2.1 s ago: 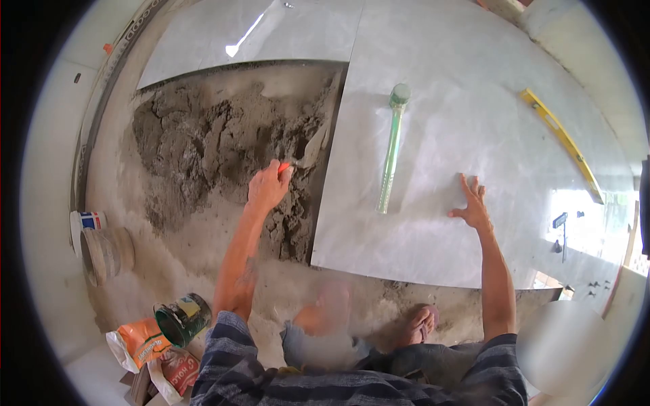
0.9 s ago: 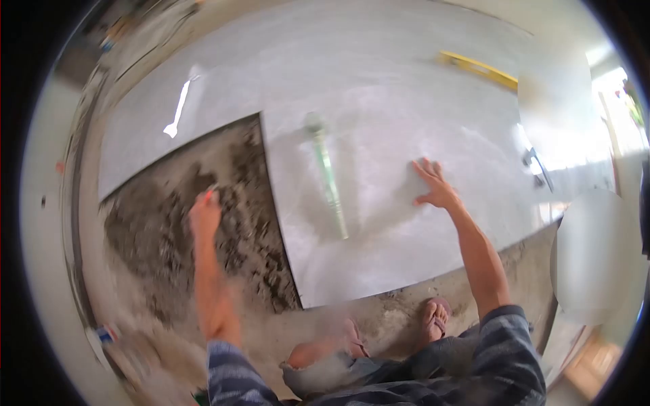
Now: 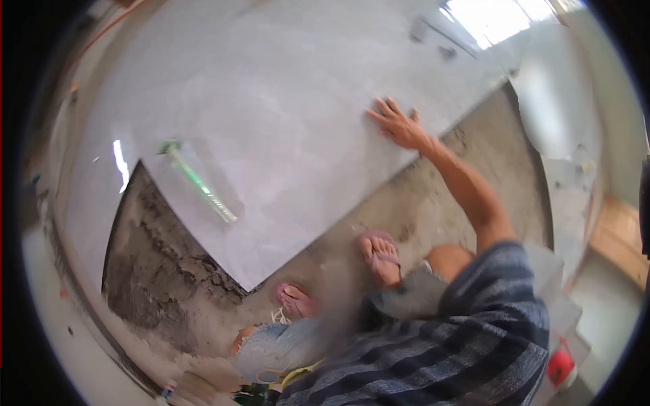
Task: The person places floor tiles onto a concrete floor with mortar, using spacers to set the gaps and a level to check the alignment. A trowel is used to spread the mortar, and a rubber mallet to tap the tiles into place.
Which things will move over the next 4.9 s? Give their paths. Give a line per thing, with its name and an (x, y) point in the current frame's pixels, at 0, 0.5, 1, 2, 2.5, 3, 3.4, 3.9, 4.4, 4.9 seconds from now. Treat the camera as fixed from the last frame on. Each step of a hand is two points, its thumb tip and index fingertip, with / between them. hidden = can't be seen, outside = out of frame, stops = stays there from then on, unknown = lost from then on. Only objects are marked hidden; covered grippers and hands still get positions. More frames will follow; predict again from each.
trowel with orange handle: (240, 336) (240, 341) (256, 334) (264, 335) stops
green rubber mallet: (196, 181) (196, 181) (196, 181) (180, 169) (227, 141) (224, 178) (237, 157) (239, 158) (240, 148) (240, 148)
left hand: (241, 325)/(243, 331) (246, 306)/(246, 310) (266, 319)/(262, 320) (218, 190)/(208, 198) (248, 180)/(236, 185) (252, 211)/(242, 216) (256, 190)/(246, 196) (266, 193)/(245, 194) (200, 155)/(183, 148) (174, 112)/(159, 116)
right hand: (382, 134)/(370, 111) (337, 138)/(333, 114) (357, 119)/(360, 95) unknown

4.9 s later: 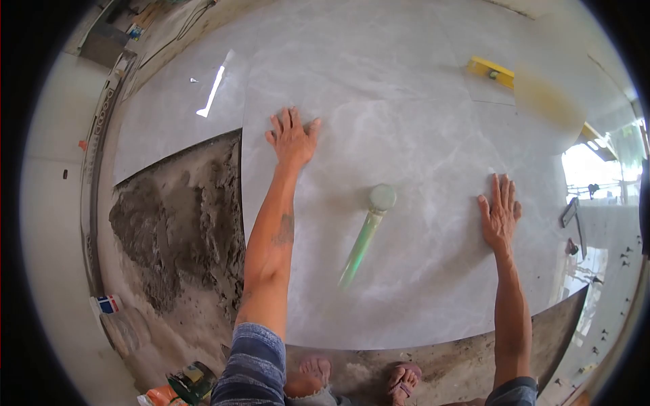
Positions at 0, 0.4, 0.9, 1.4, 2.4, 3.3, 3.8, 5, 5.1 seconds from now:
green rubber mallet: (367, 231) (367, 232) (275, 257) (315, 207) (332, 184) (365, 212) (425, 246) (431, 266) (431, 266)
left hand: (316, 124)/(294, 110) (349, 283)/(334, 268) (274, 300)/(267, 292) (309, 243)/(296, 247) (325, 224)/(313, 231) (355, 241)/(341, 240) (383, 276)/(369, 251) unknown
right hand: (483, 198)/(497, 178) (480, 193)/(493, 174) (360, 195)/(388, 170) (364, 181)/(390, 156) (428, 117)/(450, 98) (482, 316)/(497, 288) (481, 360)/(500, 340) unknown

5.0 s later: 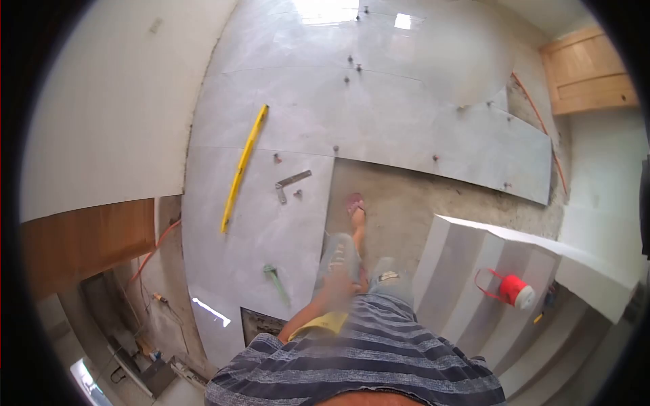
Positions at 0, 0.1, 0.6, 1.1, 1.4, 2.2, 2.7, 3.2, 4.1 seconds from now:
left hand: (354, 291)/(354, 279) (349, 285)/(351, 275) (338, 204)/(333, 199) (298, 101)/(296, 102) (254, 53)/(252, 58) outside outside outside unknown
right hand: (447, 326)/(443, 334) (450, 317)/(446, 327) (471, 244)/(467, 256) (409, 132)/(410, 151) (374, 71)/(377, 91) outside outside outside outside

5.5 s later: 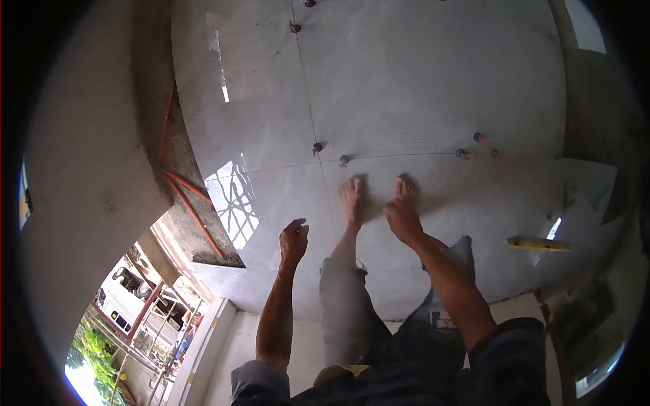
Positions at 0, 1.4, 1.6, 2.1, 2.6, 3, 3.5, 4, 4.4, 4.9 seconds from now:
bunch of red and black tile spacers: hidden (282, 44) (291, 27) (295, 12) outside (424, 96) (481, 128) (490, 119) (444, 118) (441, 116)
bunch of red and black tile spacers: hidden (366, 65) (368, 65) (368, 65) (366, 64) (430, 134) (466, 153) (479, 159) (494, 153) (500, 153)
red and black tile spacer: (310, 3) (310, 3) (310, 3) (310, 3) outside hidden hidden hidden hidden hidden
left hand: (307, 226)/(303, 221) (294, 39)/(283, 40) (300, 23)/(288, 25) (308, 4)/(302, 7) outside (432, 95)/(431, 89) (480, 138)/(483, 136) (494, 121)/(494, 119) (451, 111)/(449, 112) (447, 110)/(445, 108)
right hand: (388, 215)/(391, 210) (360, 66)/(366, 67) (360, 67)/(367, 67) (362, 66)/(368, 67) (362, 67)/(365, 66) (424, 136)/(425, 133) (462, 152)/(471, 152) (478, 155)/(480, 157) (493, 148)/(496, 149) (499, 148)/(499, 149)

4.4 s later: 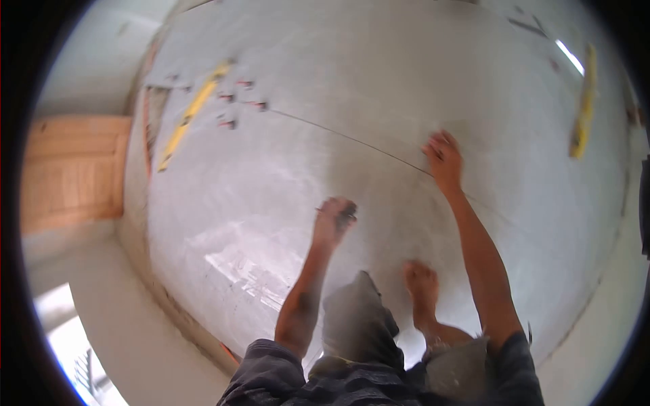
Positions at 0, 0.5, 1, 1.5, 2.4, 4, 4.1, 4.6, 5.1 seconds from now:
bunch of red and black tile spacers: (343, 212) (332, 222) (330, 221) (349, 220) hidden hidden hidden hidden hidden
bunch of red and black tile spacers: (436, 148) (438, 139) (421, 132) (458, 178) hidden hidden hidden hidden hidden
red and black tile spacer: (439, 139) (442, 132) (412, 131) hidden hidden hidden hidden hidden hidden
left hand: (338, 200)/(340, 201) (330, 209)/(327, 209) (327, 209)/(326, 209) (348, 214)/(352, 205) unknown
right hand: (426, 147)/(432, 141) (429, 138)/(432, 136) (416, 130)/(418, 134) (469, 161)/(454, 161) unknown

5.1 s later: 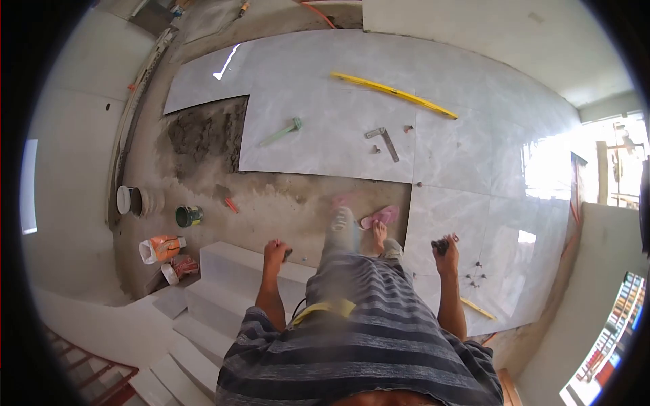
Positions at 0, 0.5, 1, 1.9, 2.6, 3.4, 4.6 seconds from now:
bunch of red and black tile spacers: (284, 253) hidden hidden (334, 125) (343, 126) stops
bunch of red and black tile spacers: (442, 245) (343, 215) (334, 192) (351, 122) stops
left hand: (288, 245)/(283, 248) (276, 236)/(273, 233) (253, 212)/(251, 213) (337, 126)/(334, 126) (271, 121)/(262, 114) (272, 122)/(265, 115) (350, 118)/(346, 117)
right hand: (450, 236)/(447, 237) (335, 210)/(335, 214) (331, 180)/(330, 185) (345, 122)/(350, 123) (302, 112)/(303, 104) (303, 112)/(310, 105) (307, 136)/(314, 130)

